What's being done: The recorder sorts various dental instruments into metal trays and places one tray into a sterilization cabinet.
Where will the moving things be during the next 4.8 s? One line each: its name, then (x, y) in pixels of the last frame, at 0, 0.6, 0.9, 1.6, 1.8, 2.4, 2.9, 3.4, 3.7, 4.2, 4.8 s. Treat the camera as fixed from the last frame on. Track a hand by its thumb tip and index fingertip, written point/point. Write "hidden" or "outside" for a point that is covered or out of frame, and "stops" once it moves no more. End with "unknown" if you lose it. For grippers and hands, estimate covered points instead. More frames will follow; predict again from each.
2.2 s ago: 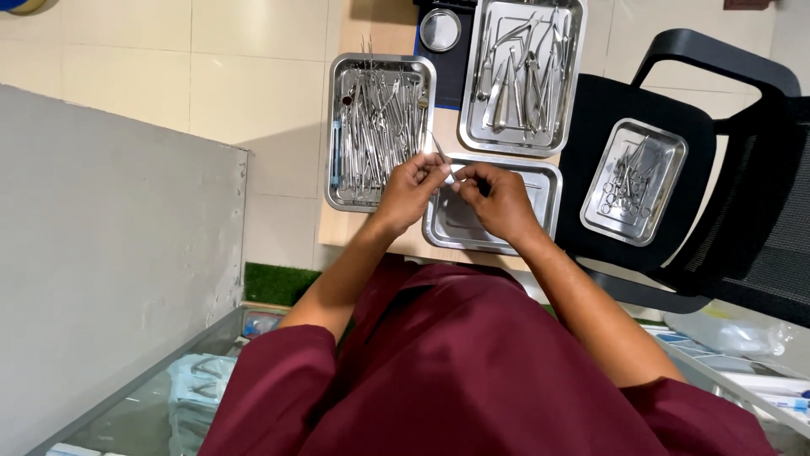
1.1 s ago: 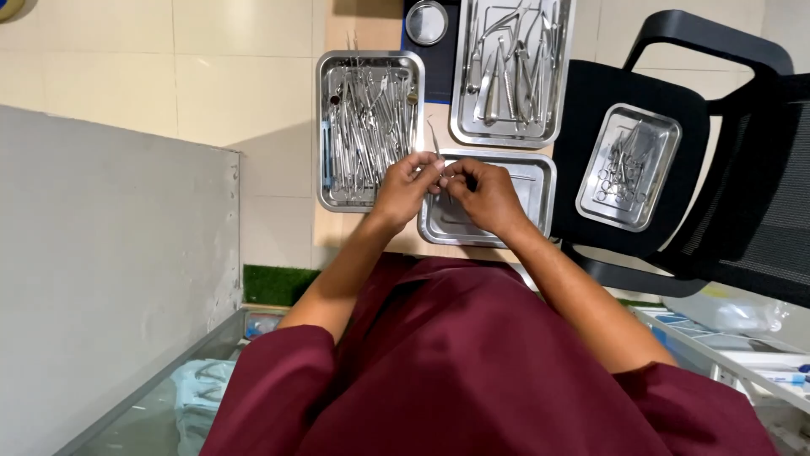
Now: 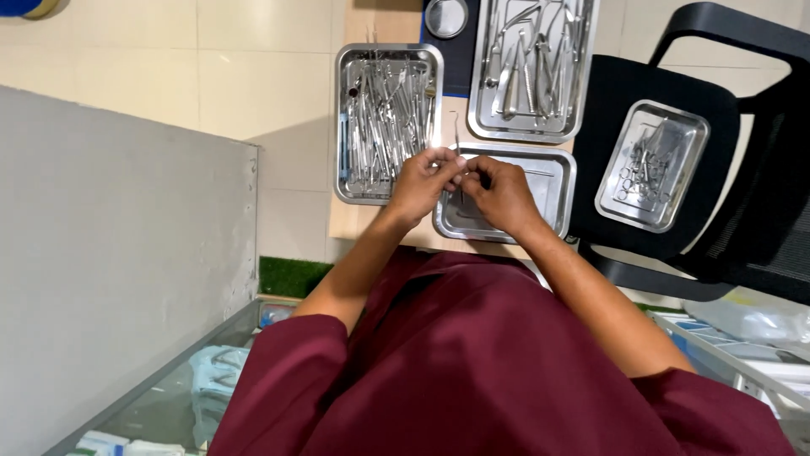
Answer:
hooked dental explorer: (458, 158) (458, 171) (460, 176) (515, 177) (512, 176) hidden hidden hidden hidden (509, 175) (509, 175)
left hand: (460, 162)/(460, 161) (383, 158)/(375, 155) (368, 153)/(358, 144) (364, 150)/(361, 137) (372, 145)/(364, 140) (380, 134)/(368, 126) (370, 132)/(367, 133) (364, 129)/(359, 126) (347, 109)/(343, 100) (375, 99)/(371, 102) (408, 122)/(398, 115)
right hand: (462, 178)/(460, 173) (459, 185)/(462, 182) (463, 186)/(464, 182) (534, 185)/(527, 180) (529, 183)/(521, 175) (482, 187)/(485, 183) (477, 186)/(480, 182) (474, 193)/(476, 187) (474, 195)/(475, 189) (473, 201)/(477, 199) (454, 185)/(458, 182)

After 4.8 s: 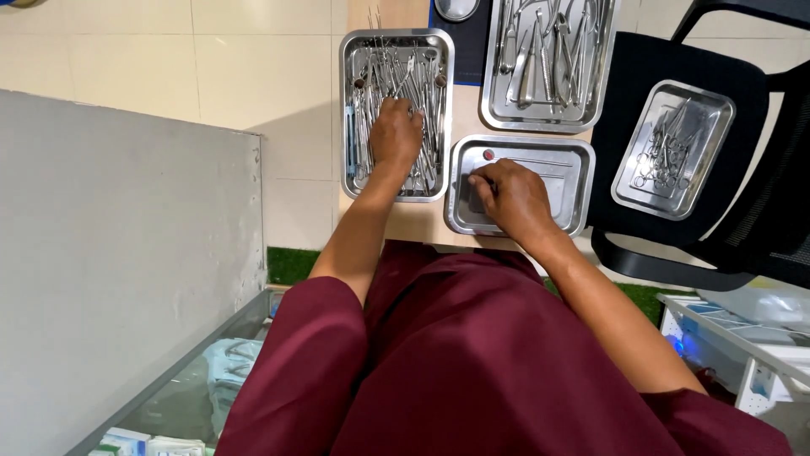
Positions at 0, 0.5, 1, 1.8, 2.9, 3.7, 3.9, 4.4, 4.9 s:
steel dental tweezers: hidden hidden (413, 116) (484, 189) (525, 193) (520, 190) stops
left hand: (420, 114)/(409, 107) (410, 115)/(406, 112) (430, 119)/(422, 114) (474, 184)/(471, 184) (387, 170)/(381, 171) (414, 144)/(402, 140) (419, 142)/(403, 142) (400, 133)/(397, 131) (404, 133)/(395, 132)
right hand: (472, 182)/(475, 178) (475, 176)/(479, 173) (479, 179)/(482, 176) (497, 202)/(495, 189) (502, 195)/(508, 192) (493, 194)/(499, 187) (493, 195)/(498, 188) stops

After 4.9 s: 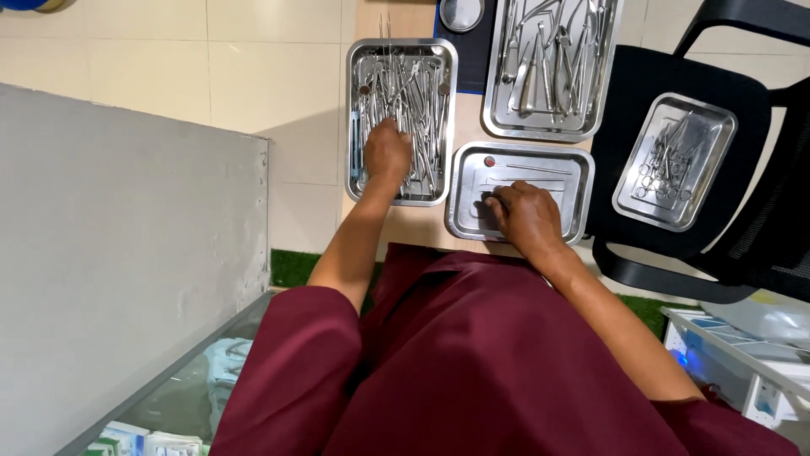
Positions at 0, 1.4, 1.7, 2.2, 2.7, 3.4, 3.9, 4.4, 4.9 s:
slim curved-tip dental scaler: hidden hidden hidden (391, 122) (398, 140) (472, 144) (469, 149) stops
left hand: (405, 135)/(396, 134) (406, 135)/(392, 114) (404, 133)/(393, 120) (399, 131)/(394, 126) (402, 141)/(397, 130) (473, 145)/(478, 130) (463, 124)/(465, 109) (463, 118)/(463, 102) (456, 122)/(452, 108)
right hand: (490, 202)/(496, 197) (524, 200)/(520, 193) (526, 196)/(523, 192) (524, 206)/(531, 197) (501, 194)/(510, 189) (481, 189)/(482, 184) (486, 196)/(478, 201) (489, 192)/(479, 199) (482, 201)/(478, 196)

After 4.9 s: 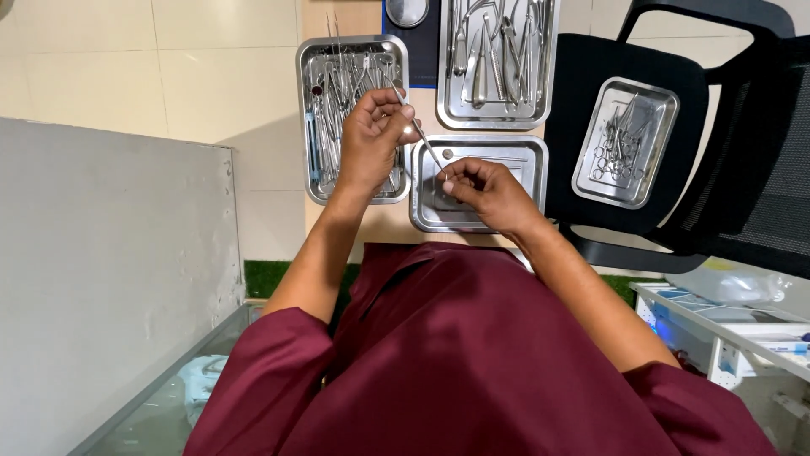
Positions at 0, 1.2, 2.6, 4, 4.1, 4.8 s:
slim curved-tip dental scaler: (421, 134) (357, 129) hidden hidden hidden hidden
double-ended dental instrument: hidden hidden hidden (348, 114) (347, 114) (445, 143)
left hand: (409, 110)/(404, 97) (365, 141)/(361, 128) (357, 116)/(357, 117) (361, 122)/(359, 120) (361, 121)/(360, 121) (432, 119)/(431, 118)
right hand: (443, 187)/(439, 183) (442, 195)/(443, 184) (446, 201)/(448, 193) (445, 204)/(447, 196) (444, 205)/(446, 196) (468, 165)/(467, 154)

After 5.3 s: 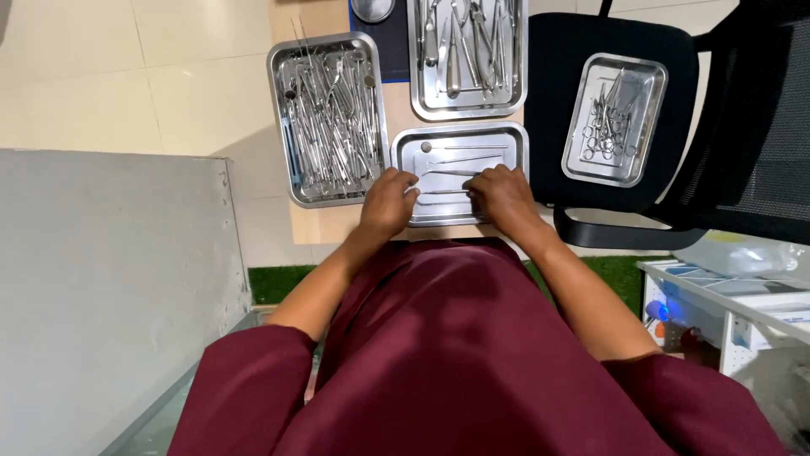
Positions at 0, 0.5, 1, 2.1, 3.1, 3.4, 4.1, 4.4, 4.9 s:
shallow steel instrument tray: (461, 174) (461, 174) (461, 174) (468, 171) (484, 157) (520, 156) (609, 246) (627, 303) (714, 356)
hooked dental explorer: (466, 160) (466, 160) (466, 160) (466, 160) (486, 142) (522, 137) (612, 229) (632, 289) (718, 344)
steel dental tweezers: (463, 174) (469, 176) (469, 176) (477, 169) (496, 153) (540, 154) (634, 255) (657, 312) (756, 364)
double-ended dental instrument: (445, 193) (460, 184) (465, 187) (465, 187) (486, 172) (519, 174) (595, 261) (610, 316) (691, 369)
left hand: (415, 192)/(414, 181) (427, 191)/(439, 175) (435, 183)/(440, 173) (411, 179)/(401, 170) (423, 161)/(413, 156) (445, 152)/(445, 137) (552, 218)/(549, 204) (595, 259)/(593, 244) (706, 316)/(700, 291)
right hand: (474, 196)/(468, 189) (490, 189)/(487, 184) (495, 186)/(493, 184) (527, 163)/(542, 151) (561, 146)/(574, 137) (625, 148)/(632, 132) (717, 285)/(707, 261) (731, 361)/(722, 335) outside

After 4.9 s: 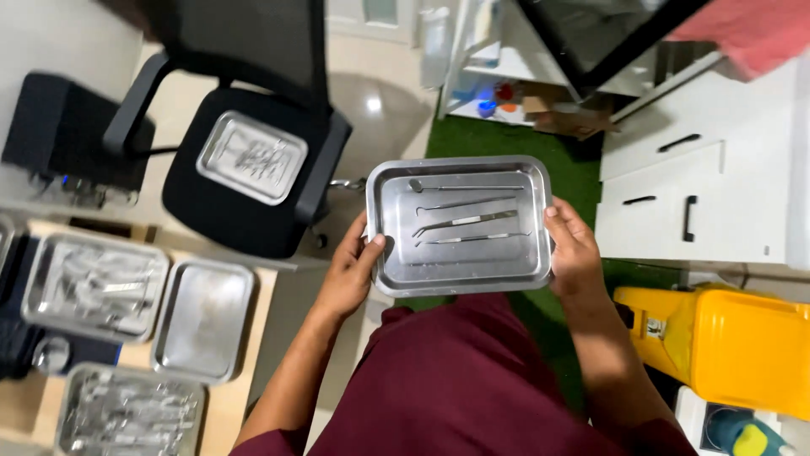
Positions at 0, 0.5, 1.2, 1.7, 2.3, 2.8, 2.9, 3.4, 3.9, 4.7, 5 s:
shallow steel instrument tray: (461, 225) (513, 145) (601, 106) (590, 85) (598, 26) outside outside outside outside outside outside
hooked dental explorer: (466, 203) (515, 127) (600, 96) (586, 76) (597, 20) outside outside outside outside outside outside
steel dental tweezers: (467, 220) (516, 140) (605, 100) (593, 80) (597, 23) outside outside outside outside outside outside
double-ended dental instrument: (473, 238) (513, 177) (586, 164) (575, 143) (590, 89) (581, 58) (578, 42) outside outside outside outside
glass sterilization cabinet door: (607, 28) (607, 28) outside outside outside stops
left hand: (382, 238)/(377, 207) (431, 151)/(428, 132) (502, 97)/(495, 79) (500, 83)/(494, 65) (515, 32)/(506, 16) outside outside outside outside outside outside
right hand: (552, 209)/(536, 195) (610, 65)/(605, 54) (553, 74)/(553, 60) (651, 92)/(641, 89) (665, 73)/(647, 84) (679, 5)/(664, 2) (666, 1)/outside outside outside outside outside

